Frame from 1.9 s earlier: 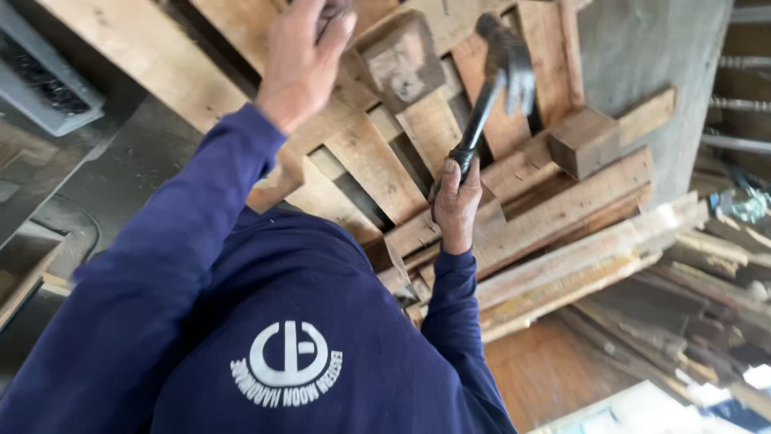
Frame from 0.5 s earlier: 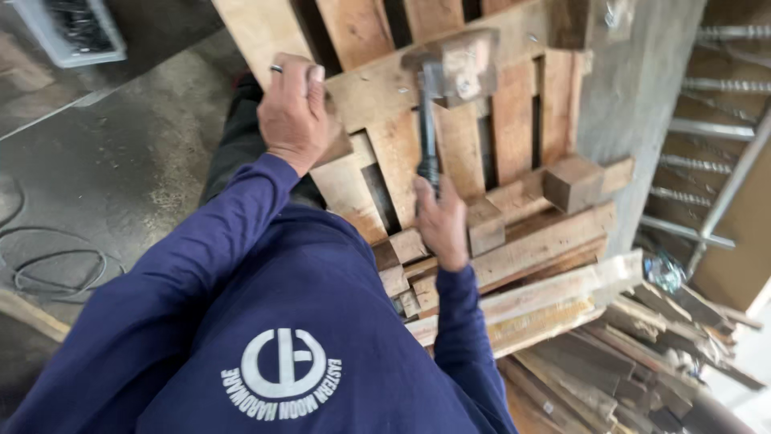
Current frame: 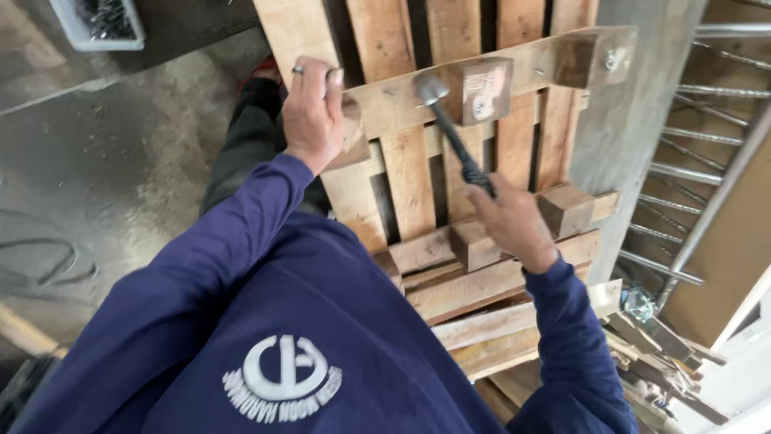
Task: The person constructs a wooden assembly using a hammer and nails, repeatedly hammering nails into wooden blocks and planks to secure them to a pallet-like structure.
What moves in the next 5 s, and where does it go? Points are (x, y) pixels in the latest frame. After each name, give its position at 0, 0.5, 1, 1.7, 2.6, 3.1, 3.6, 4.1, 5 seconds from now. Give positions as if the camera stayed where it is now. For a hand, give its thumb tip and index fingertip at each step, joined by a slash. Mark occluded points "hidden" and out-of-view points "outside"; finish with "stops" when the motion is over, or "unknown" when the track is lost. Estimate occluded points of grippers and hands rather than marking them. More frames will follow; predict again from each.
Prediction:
claw hammer with black grip: (458, 145) (443, 147) (414, 130) outside outside outside outside outside outside
wooden pallet with blocks: (470, 94) (477, 87) (482, 24) outside outside outside outside outside outside
left hand: (336, 60)/(334, 61) (330, 54)/(329, 61) (331, 47)/(326, 49) outside outside outside outside outside outside
right hand: (471, 182)/(476, 178) (430, 189)/(425, 194) (397, 179)/(398, 188) outside outside outside outside outside outside

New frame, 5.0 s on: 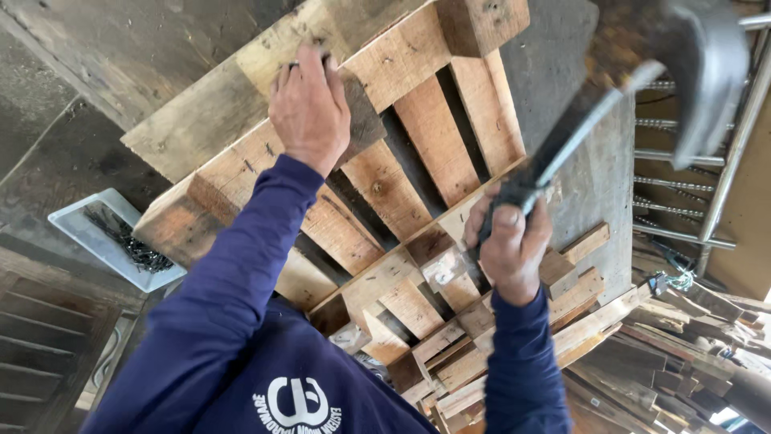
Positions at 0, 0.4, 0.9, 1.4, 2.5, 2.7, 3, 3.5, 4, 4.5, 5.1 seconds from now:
claw hammer with black grip: (578, 127) (571, 106) (618, 146) (604, 121) (451, 106) (458, 124) (477, 193) (501, 366) (520, 416) (485, 378) (570, 413)
wooden pallet with blocks: (431, 253) (446, 236) (446, 234) (450, 227) (454, 238) (478, 233) (469, 250) (522, 328) (483, 273) (421, 187) (422, 171)
left hand: (333, 63)/(325, 56) (338, 59)/(332, 52) (333, 56)/(331, 51) (336, 53)/(333, 49) (348, 46)/(343, 34) (360, 6)/outside (390, 8)/(373, 13) (516, 365)/(527, 356) (481, 296)/(498, 291) (415, 223)/(438, 218) (494, 238)/(480, 235)
right hand: (490, 206)/(478, 198) (514, 186)/(498, 177) (526, 185)/(516, 168) (516, 184)/(503, 177) (430, 154)/(426, 153) (433, 166)/(432, 162) (438, 255)/(438, 247) (482, 384)/(477, 385) (501, 417)/(493, 426) (460, 383)/(453, 395) (527, 412)/(515, 391)

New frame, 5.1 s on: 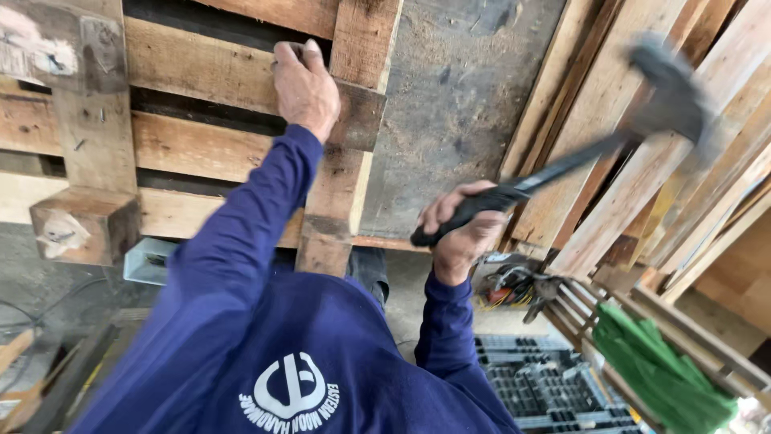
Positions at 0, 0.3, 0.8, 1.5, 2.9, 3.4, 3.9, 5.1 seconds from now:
claw hammer with black grip: (560, 169) (424, 109) (434, 89) (417, 72) (439, 156) (392, 191) (389, 209) (432, 228)
wooden pallet with blocks: (78, 60) (93, 51) (78, 51) (76, 53) (244, 203) (262, 212) (268, 214) (246, 189)
left hand: (312, 40)/(305, 52) (315, 42)/(306, 43) (316, 47)/(304, 34) (309, 45)/(302, 43) (267, 152)/(275, 166) (257, 235)/(261, 240) (263, 233)/(264, 238) (262, 230)/(268, 238)
right hand: (476, 210)/(459, 194) (423, 152)/(417, 161) (433, 136)/(442, 138) (435, 111)/(420, 128) (441, 208)/(451, 202) (423, 217)/(446, 202) (414, 243)/(426, 241) (429, 267)/(429, 261)

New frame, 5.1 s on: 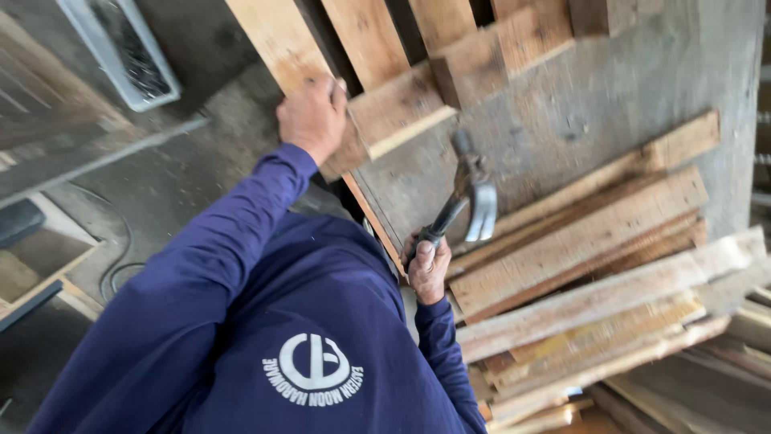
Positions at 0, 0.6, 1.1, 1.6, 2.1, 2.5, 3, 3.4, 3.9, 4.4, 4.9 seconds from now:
claw hammer with black grip: (452, 211) (451, 213) (533, 306) (570, 341) (525, 302) stops
wooden pallet with blocks: (398, 42) outside (537, 51) (537, 51) outside outside outside outside (520, 2) (525, 113) (463, 146)
left hand: (341, 81)/(329, 92) (380, 104)/(368, 111) (486, 264)/(488, 254) (476, 285)/(477, 273) (265, 3)/outside outside (327, 169)/(353, 115) (203, 169)/(260, 122) (160, 115)/(251, 99) (210, 77)/(293, 70) (379, 198)/(409, 170)
right hand: (423, 234)/(413, 233) (434, 229)/(418, 238) (496, 305)/(494, 304) (518, 324)/(538, 330) (315, 180)/(345, 127) (468, 58)/(512, 45) (440, 80)/(474, 50) (346, 136)/(385, 110) (323, 166)/(366, 165) (345, 183)/(383, 190) (401, 266)/(419, 275)

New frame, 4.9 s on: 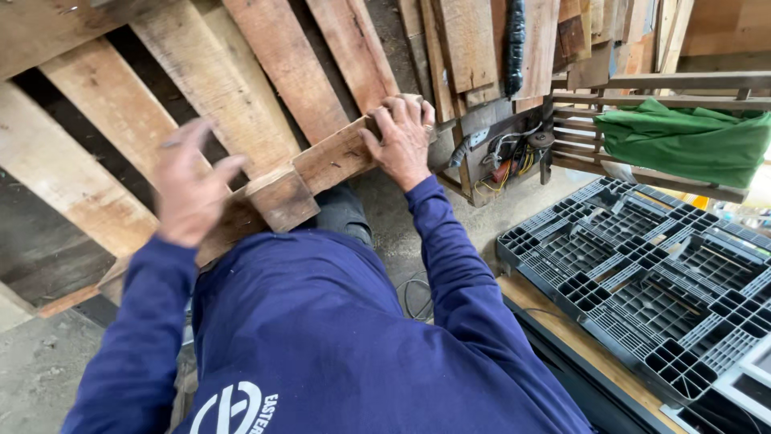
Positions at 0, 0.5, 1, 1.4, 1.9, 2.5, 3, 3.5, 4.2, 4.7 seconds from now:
wooden pallet with blocks: (181, 60) outside outside outside outside outside outside outside outside outside
pale wooden plank: (470, 36) outside outside outside outside outside stops
dark brown wooden plank: (436, 54) (432, 16) outside outside outside outside outside outside outside hidden
left hand: (243, 167)/(212, 130) outside outside outside outside outside (54, 13)/outside outside outside outside
right hand: (359, 134)/(372, 114) (480, 108)/(462, 113) (499, 67)/(480, 69) (493, 53)/(473, 65) (441, 69)/(444, 79) (365, 60)/(377, 55) (77, 6)/outside outside outside (202, 38)/outside

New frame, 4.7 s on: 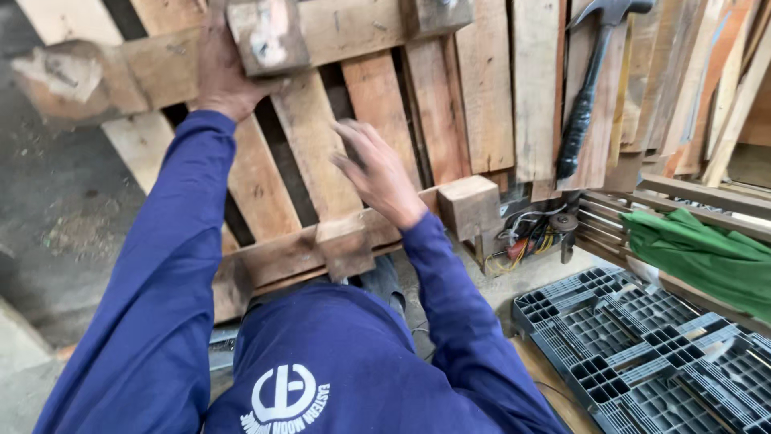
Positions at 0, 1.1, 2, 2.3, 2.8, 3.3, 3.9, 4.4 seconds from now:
claw hammer with black grip: (588, 87) (588, 87) (588, 87) (588, 87) (588, 87) (588, 87) (588, 87) (559, 51)
wooden pallet with blocks: (267, 42) (316, 168) (294, 28) (308, 15) stops
pale wooden plank: (536, 78) (536, 78) (545, 7) (545, 5) (423, 26) (496, 35) (491, 50) (495, 53)
reddish wooden plank: hidden hidden outside outside outside outside outside (580, 6)
left hand: (285, 86)/outside (377, 294)/(381, 249) (491, 202)/(477, 170) (541, 133)/(517, 99) (547, 30)/(520, 32) outside/(545, 1) (605, 4)/(555, 5) (621, 18)/(574, 0)
right hand: (338, 160)/(340, 124) (513, 228)/(504, 226) (556, 110)/(603, 71) (576, 105)/(597, 70) outside (601, 1)/outside outside outside

